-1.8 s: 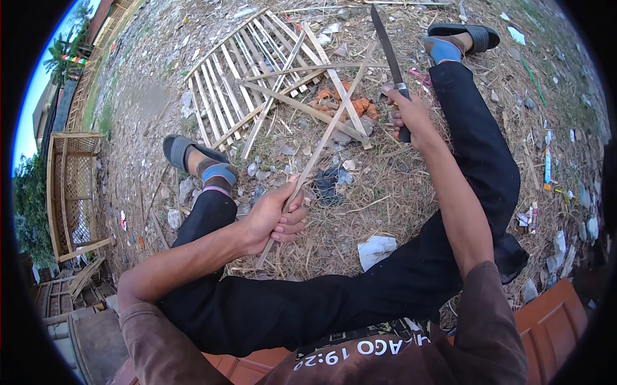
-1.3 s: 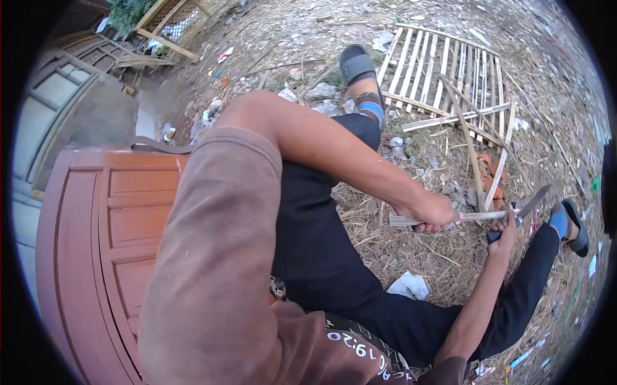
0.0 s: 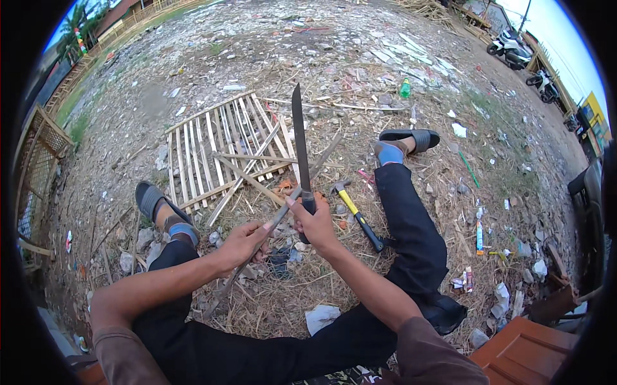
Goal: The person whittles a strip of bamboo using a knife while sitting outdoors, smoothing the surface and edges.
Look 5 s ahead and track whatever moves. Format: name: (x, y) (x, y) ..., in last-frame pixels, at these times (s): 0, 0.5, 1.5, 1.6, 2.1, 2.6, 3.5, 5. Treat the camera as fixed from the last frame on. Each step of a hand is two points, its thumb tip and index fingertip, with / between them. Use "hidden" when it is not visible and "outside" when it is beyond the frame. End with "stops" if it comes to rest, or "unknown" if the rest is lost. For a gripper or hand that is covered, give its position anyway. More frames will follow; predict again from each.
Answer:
long thin bamboo strip: (280, 216) (274, 217) (274, 237) (275, 236) (278, 235) (273, 236) (261, 239) (276, 237)
large knife with black handle: (304, 166) (312, 195) (275, 223) (295, 200) (369, 190) (340, 198) (298, 197) (359, 162)
left hand: (267, 225)/(269, 239) (270, 222)/(272, 238) (268, 237)/(266, 256) (268, 237)/(266, 255) (271, 236)/(269, 254) (266, 236)/(272, 253) (262, 239)/(259, 250) (273, 253)/(269, 264)
right hand: (290, 202)/(289, 200) (310, 217)/(317, 215) (316, 228)/(323, 227) (321, 223)/(327, 221) (366, 197)/(369, 199) (335, 211)/(341, 214) (320, 215)/(324, 210) (348, 176)/(350, 186)

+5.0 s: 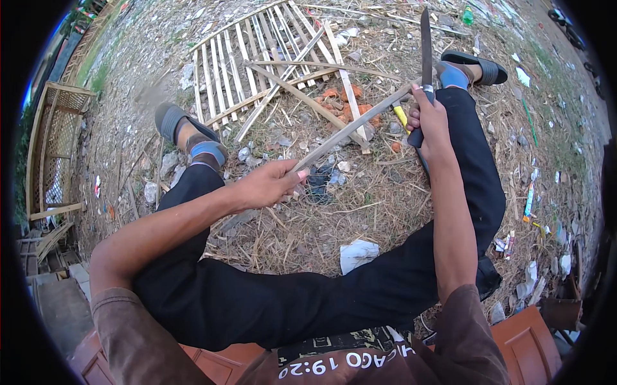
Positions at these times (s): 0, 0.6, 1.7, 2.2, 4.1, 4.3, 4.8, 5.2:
long thin bamboo strip: (318, 154) (316, 141) (314, 174) (316, 153) (302, 146) (303, 146) (305, 130) (306, 135)
large knife with black handle: (427, 75) (342, 119) (417, 126) (292, 167) (389, 107) (372, 116) (325, 127) (321, 131)
left hand: (311, 174)/(306, 187) (308, 159)/(298, 168) (305, 186)/(294, 192) (319, 196)/(297, 188) (310, 179)/(294, 175) (303, 154)/(310, 170) (300, 139)/(319, 138) (300, 133)/(320, 139)
right hand: (412, 90)/(414, 102) (374, 145)/(381, 148) (417, 139)/(421, 143) (337, 177)/(340, 171) (382, 142)/(385, 151) (361, 149)/(365, 153) (308, 182)/(311, 173) (300, 191)/(303, 186)

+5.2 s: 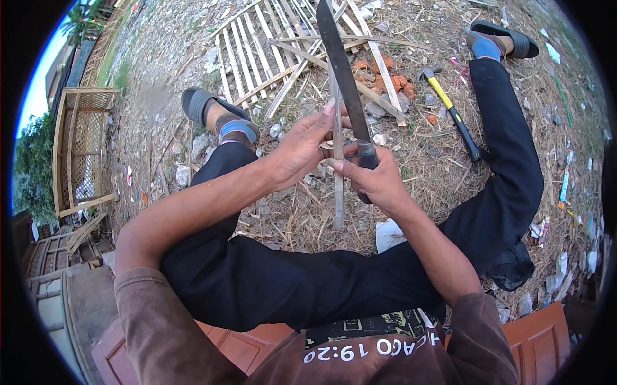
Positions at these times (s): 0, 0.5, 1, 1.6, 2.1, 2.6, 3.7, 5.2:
long thin bamboo strip: (335, 106) (316, 98) (262, 76) (229, 73) (226, 117) (253, 160) (244, 146) (294, 172)
large knife with black handle: (352, 101) (367, 123) (345, 114) (361, 140) (359, 139) (346, 139) (345, 130) (412, 138)
left hand: (329, 104)/(351, 110) (333, 112)/(336, 120) (217, 32)/(225, 44) (189, 48)/(207, 62) (199, 104)/(224, 123) (238, 153)/(244, 176) (224, 122)/(239, 148) (238, 167)/(277, 182)
right hand: (333, 165)/(335, 159) (354, 171)/(353, 170) (357, 164)/(360, 157) (360, 160)/(369, 147) (363, 161)/(371, 149) (351, 165)/(354, 155) (360, 161)/(362, 150) (417, 168)/(424, 159)

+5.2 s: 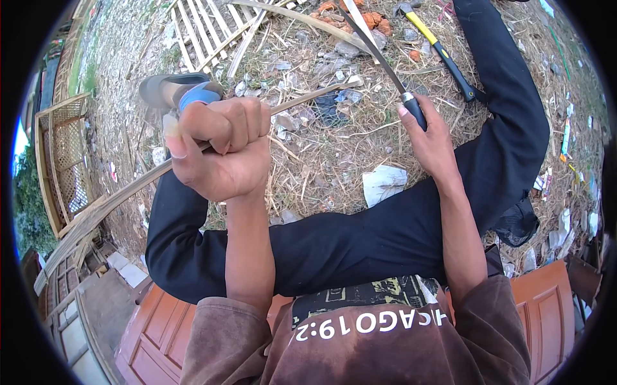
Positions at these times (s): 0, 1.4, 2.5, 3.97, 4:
long thin bamboo strip: (231, 130) (286, 190) (301, 199) stops
large knife with black handle: (392, 76) (346, 134) (350, 116) (360, 108) (353, 105)
left hand: (157, 141)/(219, 146) (286, 231)/(286, 226) (291, 225)/(294, 233) stops
right hand: (401, 109)/(409, 99) (392, 145)/(387, 139) (398, 130)/(389, 123) (395, 126)/(391, 125) (394, 125)/(390, 123)

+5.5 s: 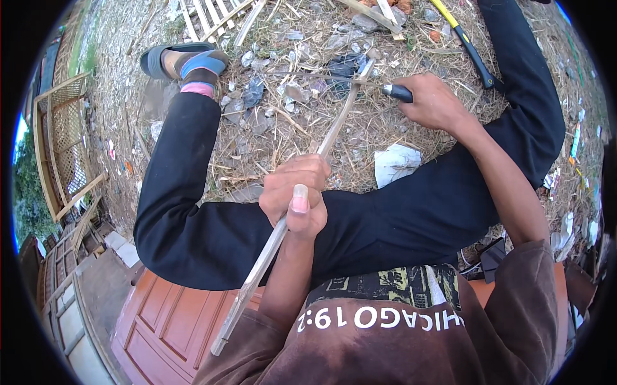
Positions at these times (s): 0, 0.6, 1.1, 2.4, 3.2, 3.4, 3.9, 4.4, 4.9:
long thin bamboo strip: (310, 173) (317, 171) (316, 165) (315, 166) (226, 54) (243, 62) (239, 76) (244, 82) (239, 83)
large knife with black handle: (364, 85) (363, 75) (386, 73) (334, 106) (388, 53) (374, 72) (333, 62) (375, 78) (312, 61)
left hand: (298, 192)/(301, 204) (311, 191)/(309, 202) (316, 187)/(315, 194) (310, 182)/(306, 196) (162, 41)/(218, 56) (177, 37)/(228, 62) (178, 54)/(213, 78) (185, 59)/(221, 83) (183, 59)/(221, 84)
right hand: (405, 98)/(406, 95) (409, 94)/(406, 91) (413, 94)/(413, 91) (404, 110)/(404, 106) (401, 96)/(409, 83) (383, 105)/(393, 89) (365, 109)/(374, 84) (372, 104)/(382, 93) (361, 106)/(373, 97)

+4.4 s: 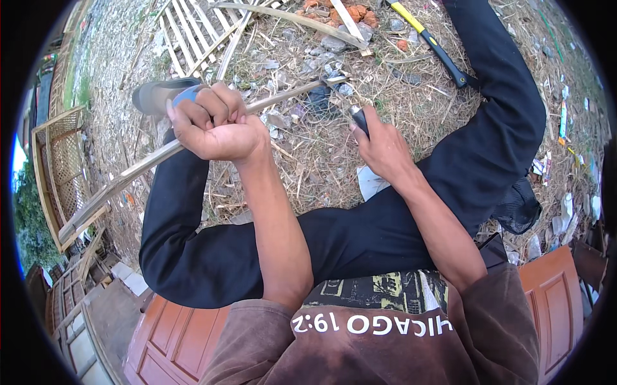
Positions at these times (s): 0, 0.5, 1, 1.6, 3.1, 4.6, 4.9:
long thin bamboo strip: (222, 123) (218, 125) (223, 123) (222, 125) (199, 157) (222, 136) (226, 138)
large knife with black handle: (345, 100) (284, 93) (345, 95) (325, 91) (345, 77) (340, 107) (345, 101)
left hand: (169, 108)/(202, 126) (167, 108)/(202, 127) (171, 106)/(205, 129) (170, 107)/(204, 129) (101, 234)/(137, 212) (138, 172)/(196, 160) (144, 174)/(208, 159)
right hand: (345, 126)/(354, 114) (333, 130)/(345, 119) (350, 126)/(363, 127) (349, 125)/(362, 124) (362, 116)/(366, 121) (353, 132)/(358, 132) (356, 127)/(361, 127)

